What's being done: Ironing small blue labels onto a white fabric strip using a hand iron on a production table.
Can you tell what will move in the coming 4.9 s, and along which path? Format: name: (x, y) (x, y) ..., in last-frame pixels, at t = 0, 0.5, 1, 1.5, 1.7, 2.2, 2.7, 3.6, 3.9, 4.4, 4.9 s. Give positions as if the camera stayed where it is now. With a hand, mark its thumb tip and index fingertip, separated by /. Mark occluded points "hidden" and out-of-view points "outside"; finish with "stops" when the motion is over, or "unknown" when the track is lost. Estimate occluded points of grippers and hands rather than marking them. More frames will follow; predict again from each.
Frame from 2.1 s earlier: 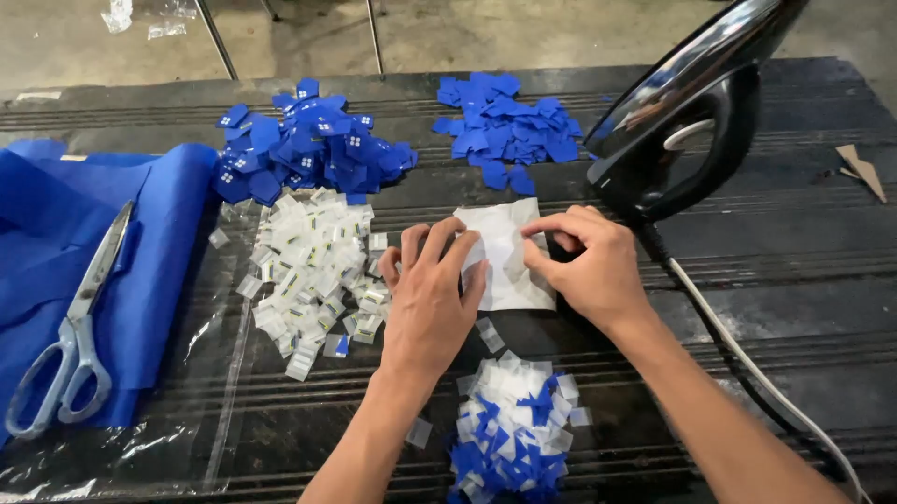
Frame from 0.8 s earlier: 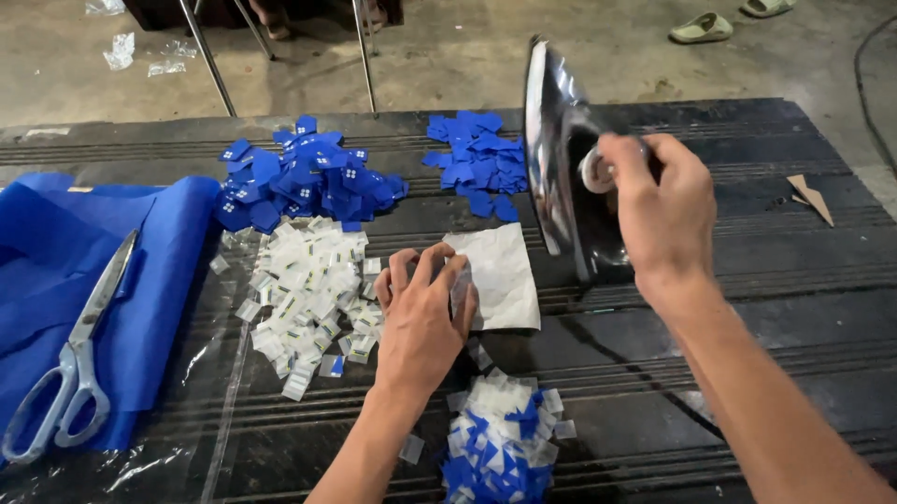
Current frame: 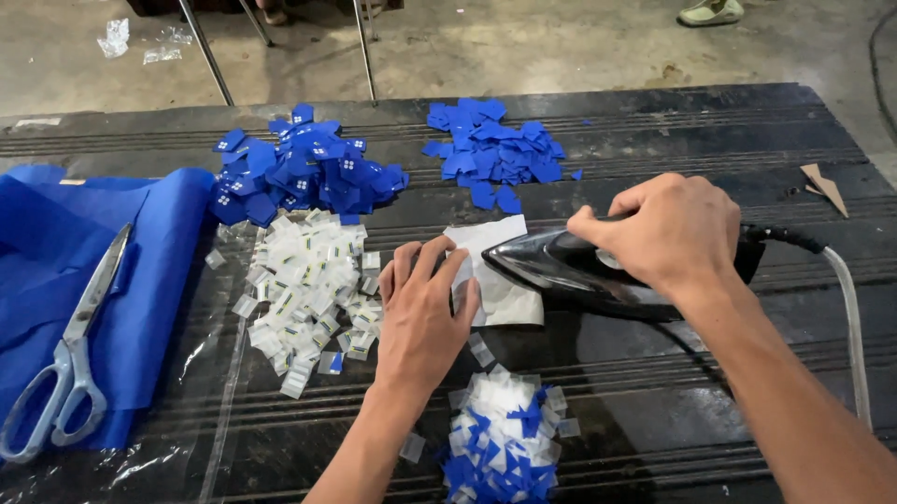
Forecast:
black clothes iron: (617, 269) (620, 269) (616, 262) (616, 270) (614, 261) (623, 218) (670, 134) (681, 147) stops
left hand: (472, 284)/(465, 259) (472, 283)/(465, 258) (471, 284)/(467, 259) (473, 283)/(466, 259) (472, 283)/(467, 259) (472, 282)/(465, 257) (470, 282)/(464, 259) (470, 283)/(465, 259) (468, 283)/(465, 261) (518, 336)/(491, 255) (479, 310)/(486, 265)
right hand: (579, 208)/(610, 247) (580, 211)/(607, 227) (571, 202)/(600, 223) (573, 207)/(609, 248) (571, 201)/(601, 215) (630, 149)/(638, 170) (751, 138)/(720, 149) (767, 180)/(727, 181) (706, 256)/(681, 255) (565, 231)/(552, 236) (572, 237)/(558, 242)

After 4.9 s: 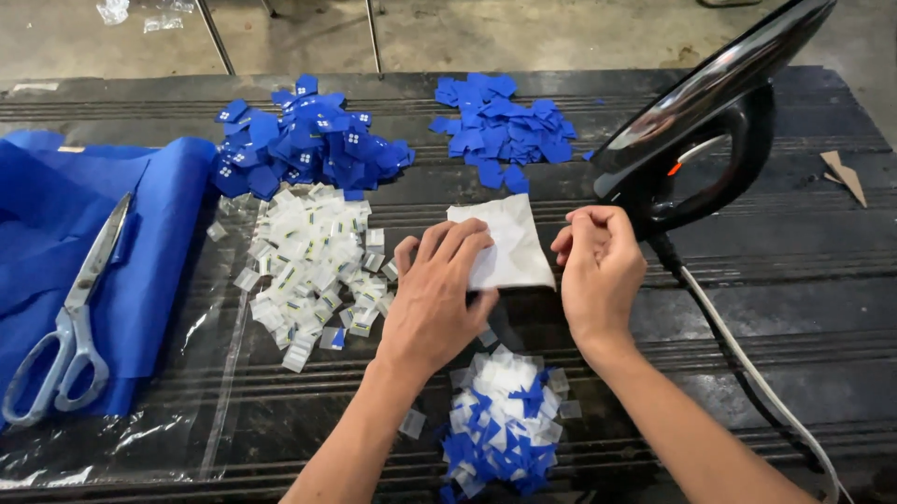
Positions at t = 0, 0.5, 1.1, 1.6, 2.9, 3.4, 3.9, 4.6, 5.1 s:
white pressing sheet: (499, 244) (493, 220) (475, 216) (442, 235) (435, 234) stops
left hand: (484, 290)/(492, 245) (475, 246)/(485, 233) (454, 253)/(474, 221) (461, 250)/(443, 246) (483, 248)/(488, 208) (482, 245)/(490, 211) (488, 247)/(487, 198) (485, 245)/(477, 197) (482, 247)/(475, 197)
right hand: (581, 219)/(566, 224) (538, 229)/(534, 234) (499, 251)/(506, 245) (506, 247)/(515, 247) (497, 249)/(506, 219) (500, 249)/(502, 225) (495, 249)/(506, 222) (489, 248)/(497, 231) (491, 247)/(496, 234)

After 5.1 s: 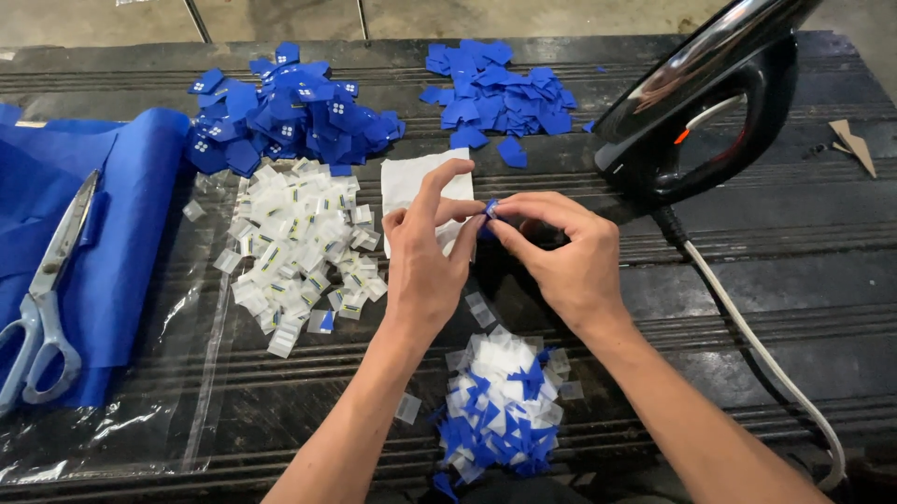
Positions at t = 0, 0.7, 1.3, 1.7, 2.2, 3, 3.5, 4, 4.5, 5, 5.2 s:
left hand: (478, 221)/(470, 165) (477, 218)/(470, 161) (478, 217)/(469, 164) (478, 218)/(470, 165) (479, 218)/(471, 165) (485, 215)/(482, 173) (495, 217)/(499, 193) (481, 209)/(484, 184) (474, 205)/(480, 178) (480, 210)/(472, 172) (478, 209)/(469, 171)
right hand: (488, 220)/(493, 206) (487, 219)/(493, 207) (487, 213)/(495, 207) (486, 213)/(496, 207) (493, 212)/(497, 207) (504, 214)/(509, 191) (500, 214)/(505, 189) (498, 217)/(501, 195) (500, 209)/(503, 192) (511, 207)/(511, 183) (515, 204)/(509, 188)

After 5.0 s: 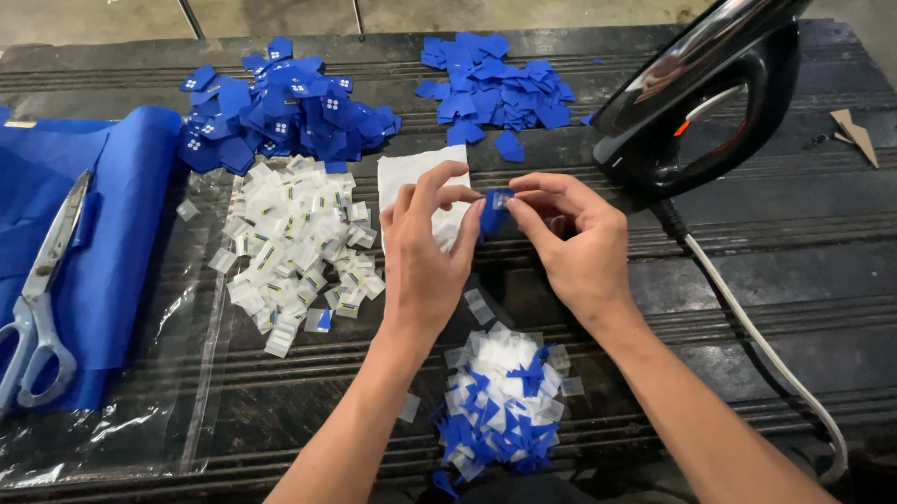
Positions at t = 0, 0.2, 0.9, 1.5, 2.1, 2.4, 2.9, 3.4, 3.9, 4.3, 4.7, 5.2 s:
black clothes iron: (706, 84) (706, 84) (706, 84) (706, 84) (706, 84) (706, 84) (706, 84) (706, 84) (673, 77) (657, 189) (633, 228) (633, 223)
white pressing sheet: (423, 202) (423, 202) (414, 198) (410, 194) (483, 211) (485, 224) stops
left hand: (477, 206)/(469, 168) (475, 205)/(465, 167) (467, 210)/(460, 176) (445, 203)/(439, 194) (522, 228)/(515, 217) (486, 224)/(473, 207) (482, 227)/(473, 206) (473, 235)/(475, 208) (473, 235)/(471, 211) (477, 238)/(471, 216) (476, 241)/(468, 207) (474, 242)/(466, 207)
right hand: (509, 203)/(508, 179) (512, 200)/(506, 183) (507, 203)/(503, 193) (502, 207)/(494, 197) (522, 191)/(514, 179) (520, 202)/(508, 196) (568, 184)/(562, 175) (746, 132)/(790, 123) (729, 85)/(742, 95) (668, 81)/(676, 140) (604, 164)/(636, 188) (597, 159)/(634, 186)

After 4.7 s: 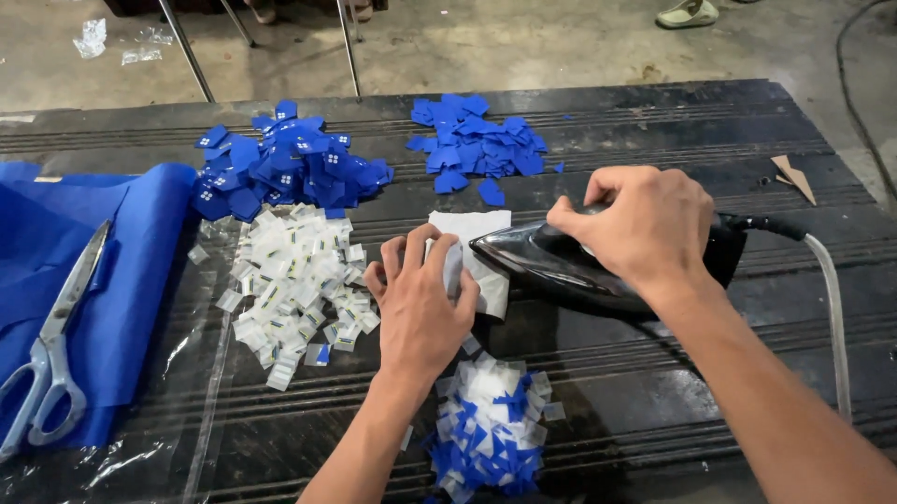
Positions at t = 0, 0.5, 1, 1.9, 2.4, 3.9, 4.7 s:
black clothes iron: (600, 263) (600, 259) (600, 258) (599, 258) (620, 141) (641, 137) (641, 137)
left hand: (462, 278)/(454, 247) (460, 279)/(453, 247) (462, 277)/(454, 247) (462, 278)/(454, 245) (465, 276)/(455, 252) (473, 304)/(472, 242) (477, 310)/(473, 246)
right hand: (568, 209)/(596, 229) (563, 205)/(595, 227) (562, 206)/(592, 225) (568, 206)/(589, 222) (685, 66)/(692, 130) (535, 243)/(536, 225) (527, 241)/(518, 229)

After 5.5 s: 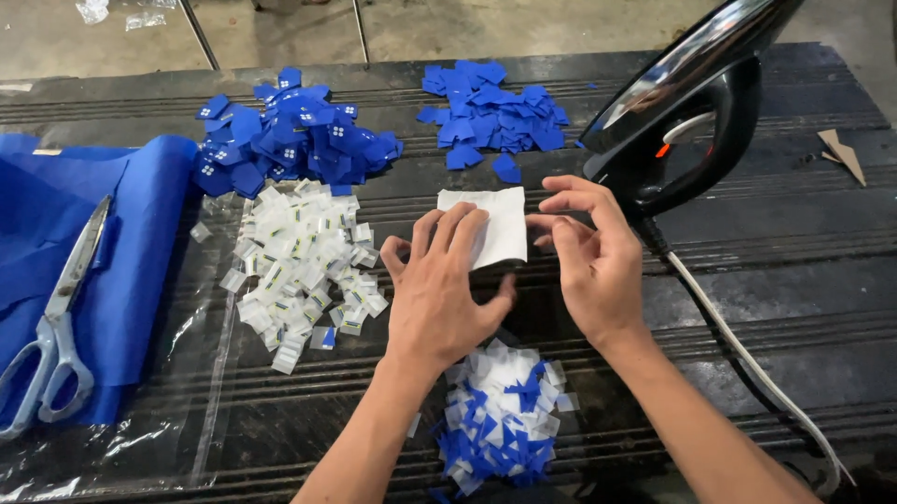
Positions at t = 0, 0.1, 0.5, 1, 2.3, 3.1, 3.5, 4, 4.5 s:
white pressing sheet: (482, 230) (478, 224) (475, 209) (418, 209) (406, 220) stops
left hand: (505, 286)/(484, 220) (491, 262)/(480, 223) (471, 238)/(476, 222) (423, 241)/(434, 199) (484, 242)/(476, 194) stops
right hand: (560, 217)/(543, 209) (554, 216)/(536, 213) (536, 229)/(518, 234) (500, 243)/(495, 232) (493, 246)/(492, 221) (497, 241)/(499, 224) (495, 236)/(498, 226) (498, 233)/(498, 225) (506, 224)/(504, 220)

